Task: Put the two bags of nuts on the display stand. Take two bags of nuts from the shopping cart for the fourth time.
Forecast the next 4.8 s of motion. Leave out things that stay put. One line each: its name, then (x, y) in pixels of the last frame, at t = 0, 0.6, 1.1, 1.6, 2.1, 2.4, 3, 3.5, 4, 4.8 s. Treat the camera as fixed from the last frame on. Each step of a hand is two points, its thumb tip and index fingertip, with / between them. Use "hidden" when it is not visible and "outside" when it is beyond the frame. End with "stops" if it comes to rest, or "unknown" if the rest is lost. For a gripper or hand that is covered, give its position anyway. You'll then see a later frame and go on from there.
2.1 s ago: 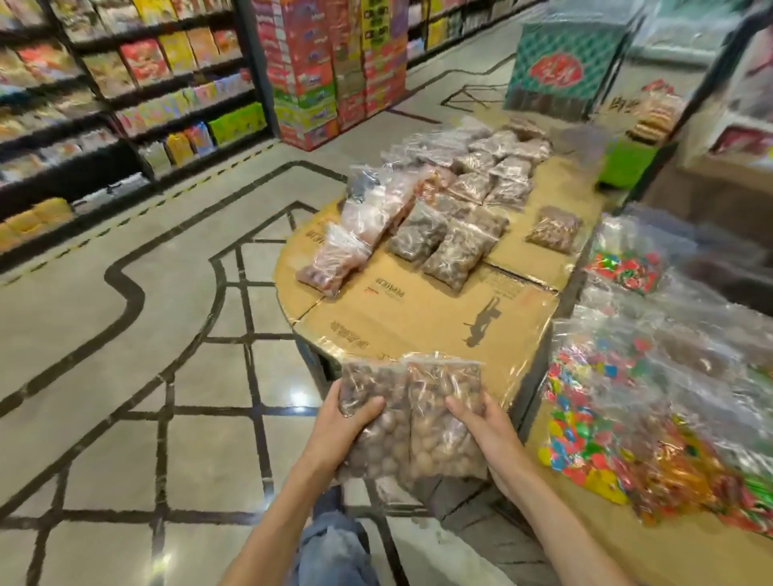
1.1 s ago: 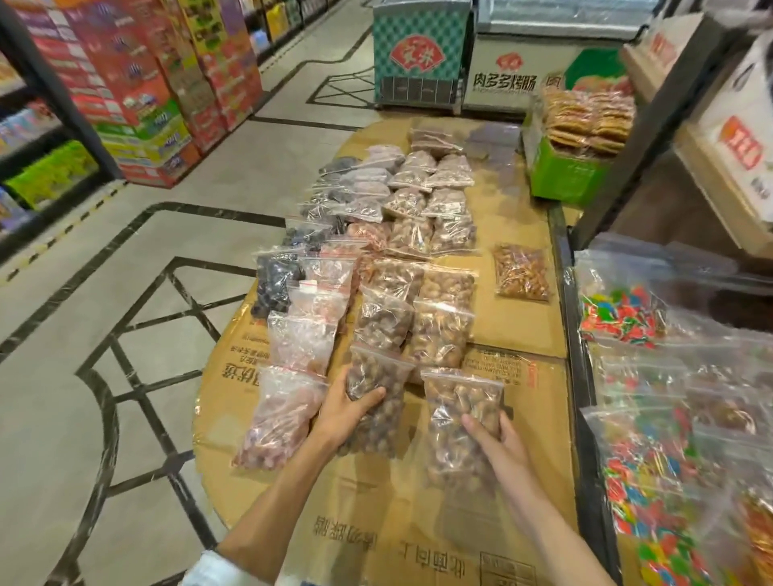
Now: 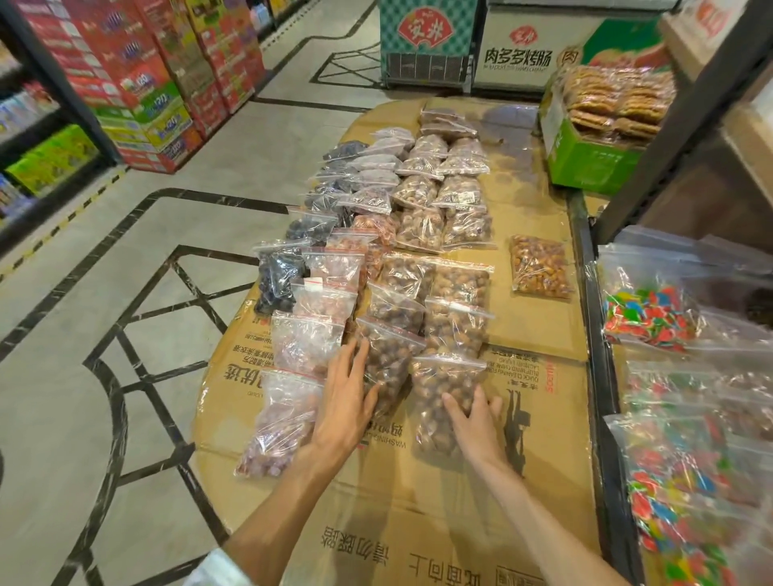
left hand: (377, 384)/(361, 338) (385, 474)/(380, 415) outside outside unknown
right hand: (445, 388)/(475, 374) (429, 475)/(484, 415) outside outside unknown

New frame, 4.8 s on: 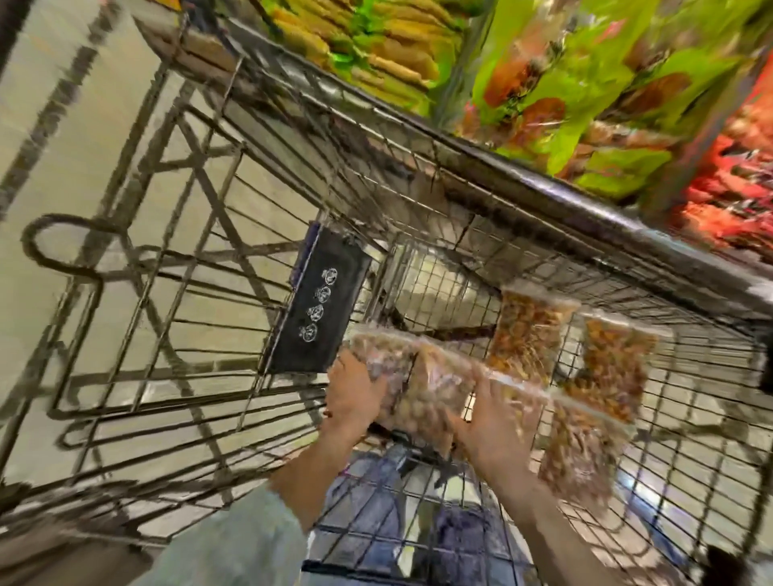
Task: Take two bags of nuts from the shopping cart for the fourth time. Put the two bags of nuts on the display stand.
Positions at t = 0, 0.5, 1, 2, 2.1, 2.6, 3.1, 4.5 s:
bag of dark brown round nuts: (379, 372) (380, 377) (360, 383) outside outside outside hidden hidden
bag of light brown round nuts: (432, 396) (437, 397) (437, 397) outside outside outside outside hidden
left hand: (385, 379)/(352, 359) (399, 397)/(368, 371) (373, 380)/(346, 354) outside/(672, 488) outside unknown
right hand: (440, 400)/(476, 360) (433, 394)/(484, 380) (423, 393)/(458, 398) outside outside unknown

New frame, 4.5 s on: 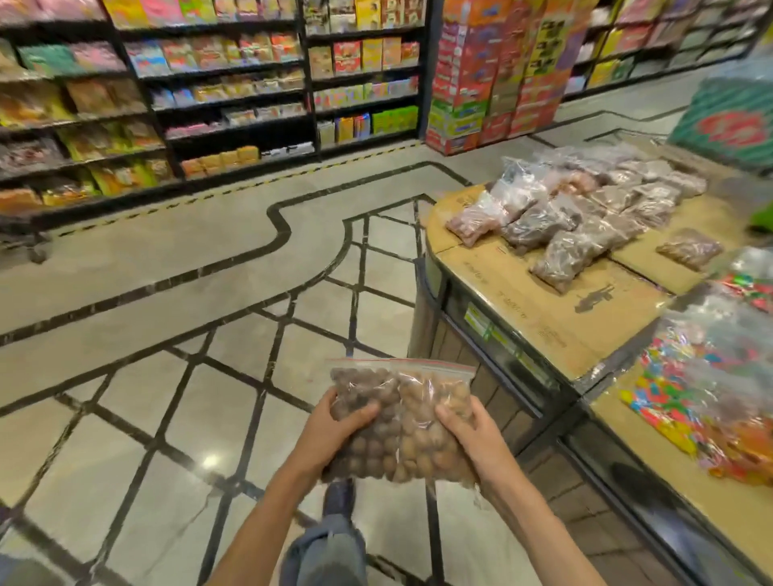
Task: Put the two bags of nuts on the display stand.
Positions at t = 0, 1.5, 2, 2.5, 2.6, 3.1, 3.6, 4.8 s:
bag of dark brown round nuts: (365, 423) (510, 248) (508, 248) (508, 246) (508, 246) (508, 246) hidden hidden
bag of light brown round nuts: (436, 426) (533, 295) (532, 285) (539, 285) (539, 285) (539, 285) (539, 285) hidden
left hand: (383, 410)/(365, 386) (523, 231)/(514, 226) (519, 229)/(512, 216) (504, 242)/(514, 218) (502, 243)/(513, 227) (485, 313)/(511, 311) outside unknown
right hand: (435, 410)/(438, 399) (549, 247)/(572, 271) (540, 246)/(563, 257) (522, 256)/(569, 257) (517, 263)/(562, 258) (492, 343)/(546, 346) outside unknown

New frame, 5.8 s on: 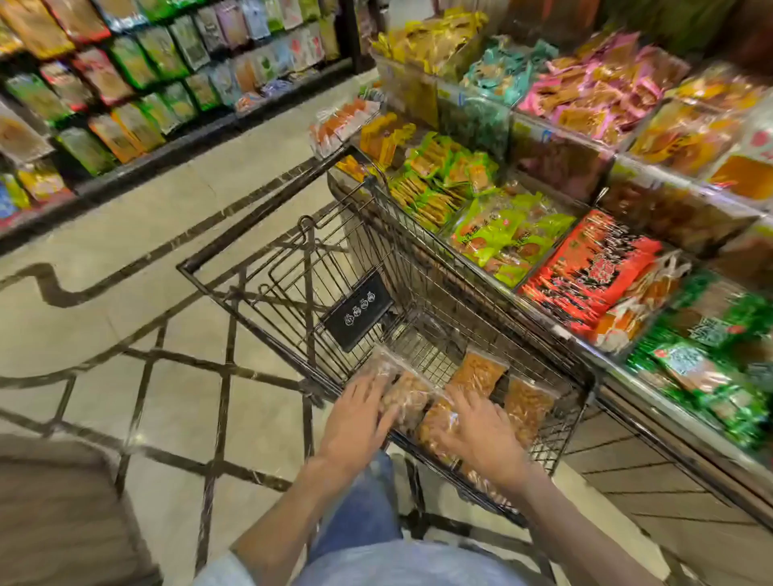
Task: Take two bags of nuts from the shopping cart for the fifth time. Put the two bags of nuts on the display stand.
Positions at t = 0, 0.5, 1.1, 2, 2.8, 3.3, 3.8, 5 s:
bag of dark brown round nuts: (378, 372) (378, 372) (377, 374) (370, 363) (407, 368) (521, 518) outside hidden
bag of light brown round nuts: (408, 396) (408, 396) (406, 394) (403, 405) (455, 425) outside outside hidden
left hand: (395, 402)/(383, 369) (377, 357)/(375, 346) (383, 380)/(367, 366) (377, 367)/(371, 353) (418, 354)/(413, 353) (540, 536)/(539, 499) outside unknown
right hand: (430, 427)/(447, 383) (402, 364)/(430, 361) (404, 394)/(423, 395) (391, 379)/(409, 402) (460, 396)/(481, 412) outside outside unknown

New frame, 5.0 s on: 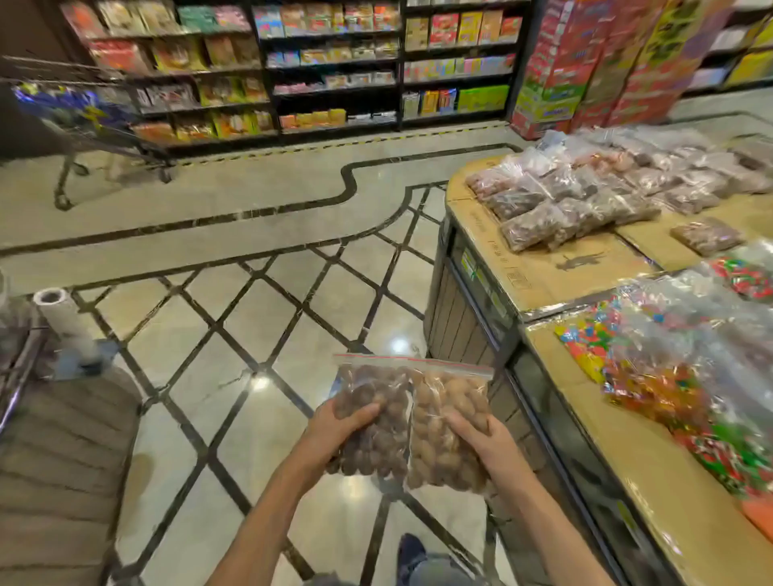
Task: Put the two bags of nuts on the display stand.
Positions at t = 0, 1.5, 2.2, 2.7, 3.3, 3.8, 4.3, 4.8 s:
bag of dark brown round nuts: (372, 418) (498, 192) (495, 197) (492, 197) (492, 197) hidden hidden hidden
bag of light brown round nuts: (449, 428) (508, 244) (509, 244) (512, 240) (518, 237) (518, 237) hidden hidden
left hand: (382, 406)/(377, 396) (500, 186)/(507, 179) (494, 190)/(502, 178) (476, 188)/(490, 172) (415, 229)/(444, 239) (380, 376)/(419, 402) outside unknown
right hand: (447, 420)/(445, 413) (513, 184)/(522, 219) (510, 196)/(524, 214) (485, 203)/(526, 217) (415, 253)/(449, 269) (365, 406)/(390, 461) outside unknown

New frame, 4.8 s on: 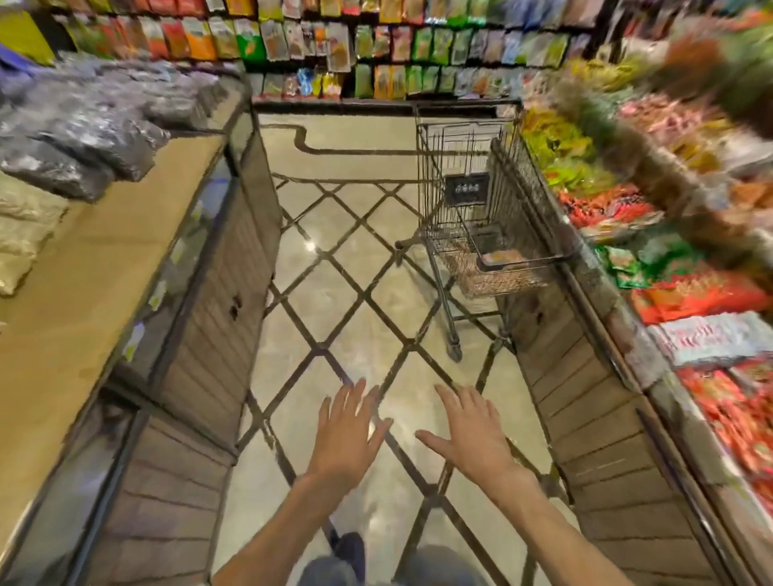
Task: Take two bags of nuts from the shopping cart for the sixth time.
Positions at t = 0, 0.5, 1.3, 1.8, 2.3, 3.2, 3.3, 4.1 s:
bag of orange-brown almonds: hidden (503, 259) (503, 259) (503, 259) (503, 259) (492, 243) (491, 242) (499, 201)
bag of orange-brown almonds: hidden hidden (521, 277) (521, 277) (521, 277) (515, 274) (515, 272) (520, 220)
left hand: (387, 416)/(377, 388) (441, 256)/(433, 252) (497, 201)/(499, 200) (504, 234)/(505, 235) (495, 256)/(494, 252) (501, 237)/(493, 241) (500, 236)/(494, 240) (513, 186)/(508, 194)
right hand: (417, 427)/(438, 381) (457, 282)/(474, 268) (499, 211)/(517, 215) (511, 223)/(526, 242) (509, 250)/(518, 264) (510, 270)/(509, 272) (509, 270)/(511, 269) (530, 202)/(526, 225)

